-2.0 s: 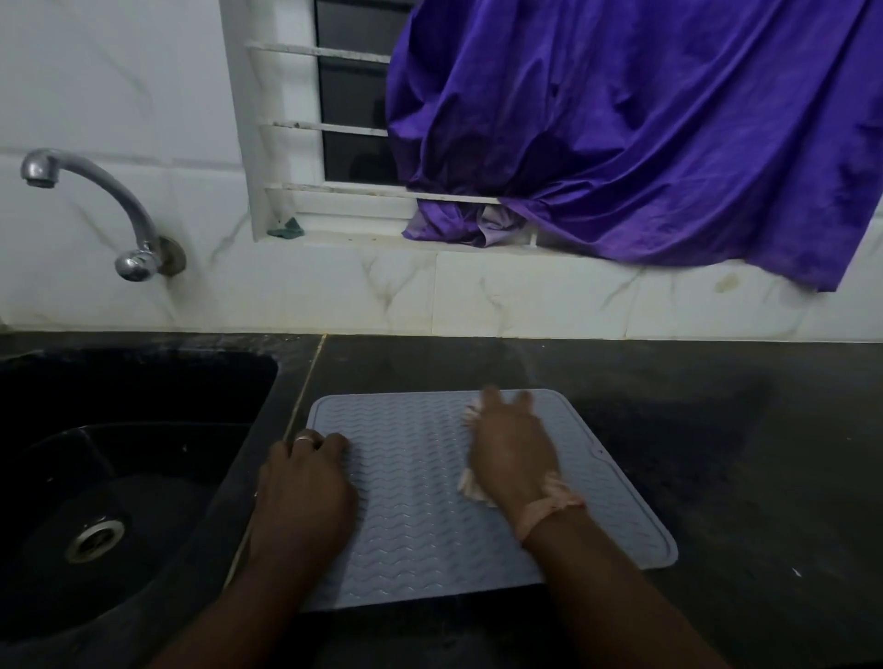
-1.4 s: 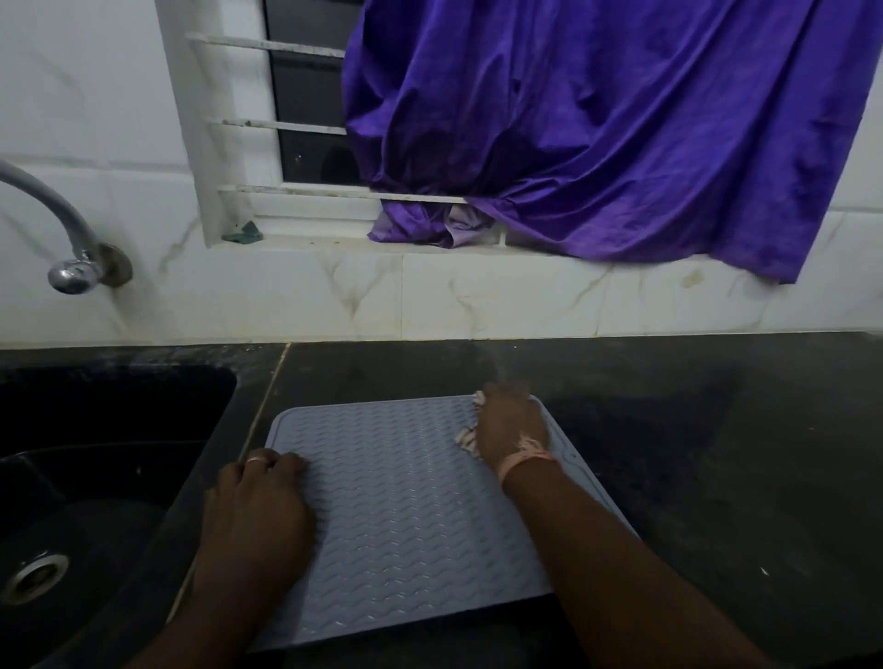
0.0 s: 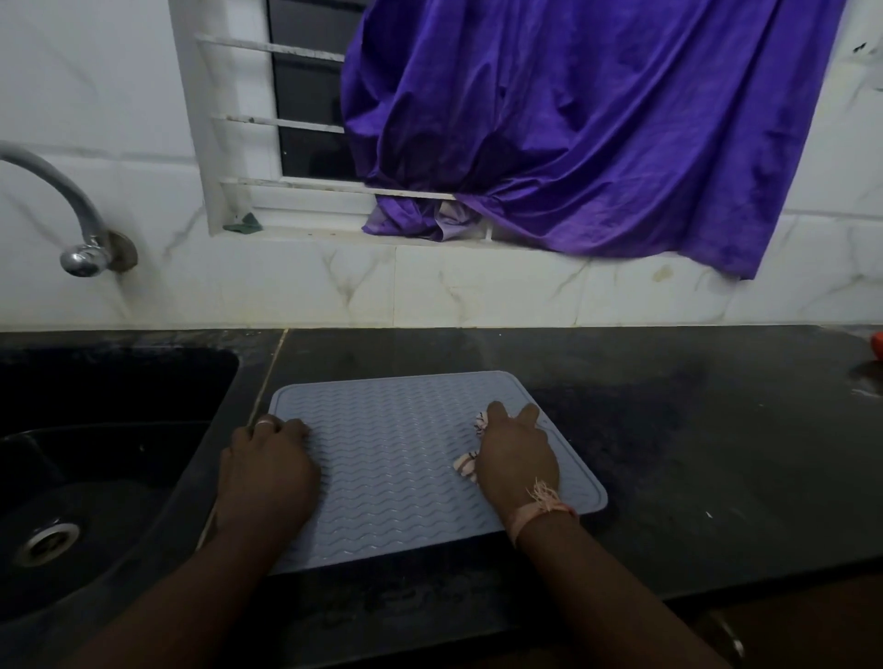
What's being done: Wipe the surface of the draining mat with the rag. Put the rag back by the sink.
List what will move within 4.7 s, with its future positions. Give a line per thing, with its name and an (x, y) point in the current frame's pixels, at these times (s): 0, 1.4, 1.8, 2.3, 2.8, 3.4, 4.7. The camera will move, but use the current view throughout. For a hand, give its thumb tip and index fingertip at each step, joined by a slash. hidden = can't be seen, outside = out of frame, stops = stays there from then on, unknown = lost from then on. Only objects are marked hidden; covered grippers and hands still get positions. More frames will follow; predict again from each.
checkered rag: (480, 444) (397, 421) (489, 408) (489, 393) (443, 459) (438, 389) (327, 328)
left hand: (297, 457)/(302, 427) (306, 441)/(306, 428) (305, 447)/(303, 431) (309, 450)/(307, 429) (296, 452)/(300, 424) (378, 374)/(377, 383) (336, 274)/(337, 268)
right hand: (485, 446)/(494, 415) (395, 422)/(395, 403) (488, 421)/(487, 397) (488, 379)/(491, 367) (447, 430)/(447, 403) (450, 338)/(453, 337) (356, 239)/(346, 243)

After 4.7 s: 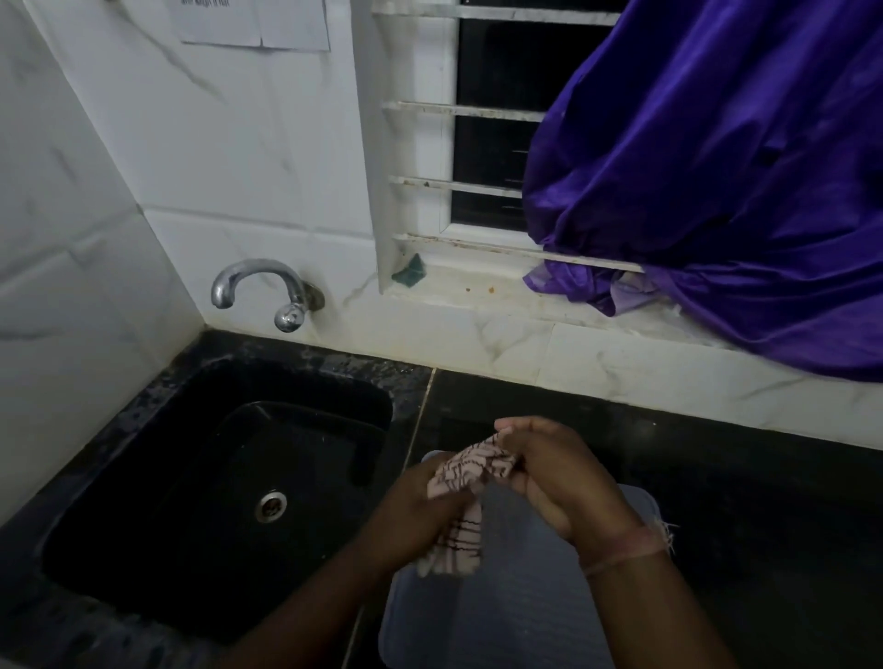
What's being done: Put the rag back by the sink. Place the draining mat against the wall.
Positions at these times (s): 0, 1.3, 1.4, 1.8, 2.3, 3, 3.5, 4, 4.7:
checkered rag: (462, 499) (189, 425) (189, 428) (203, 407) (217, 328) (217, 339) stops
left hand: (476, 485)/(480, 456) (92, 365)/(148, 368) (106, 370)/(158, 382) (166, 369)/(173, 372) (167, 322)/(162, 309) (196, 347)/(205, 345) (337, 427)/(346, 419) (453, 507)/(451, 478) (428, 514)/(423, 525)
right hand: (503, 437)/(493, 432) (178, 392)/(160, 375) (179, 390)/(162, 373) (185, 372)/(183, 379) (196, 331)/(210, 312) (215, 354)/(210, 350) (362, 408)/(355, 415) (575, 546)/(565, 554) (657, 590)/(673, 602)

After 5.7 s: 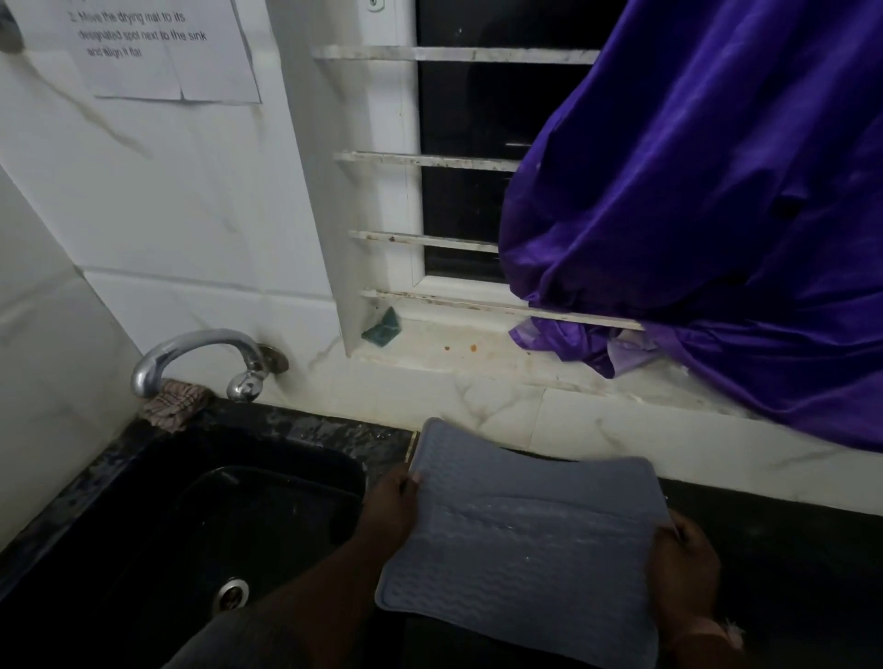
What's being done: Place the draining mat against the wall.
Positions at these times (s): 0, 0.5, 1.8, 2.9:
left hand: (420, 469)/(421, 487) (418, 495)/(415, 495) (404, 506)/(407, 513) (434, 590)/(424, 538)
right hand: (662, 520)/(655, 511) (641, 535)/(653, 527) (513, 515)/(536, 479) (496, 566)/(522, 521)

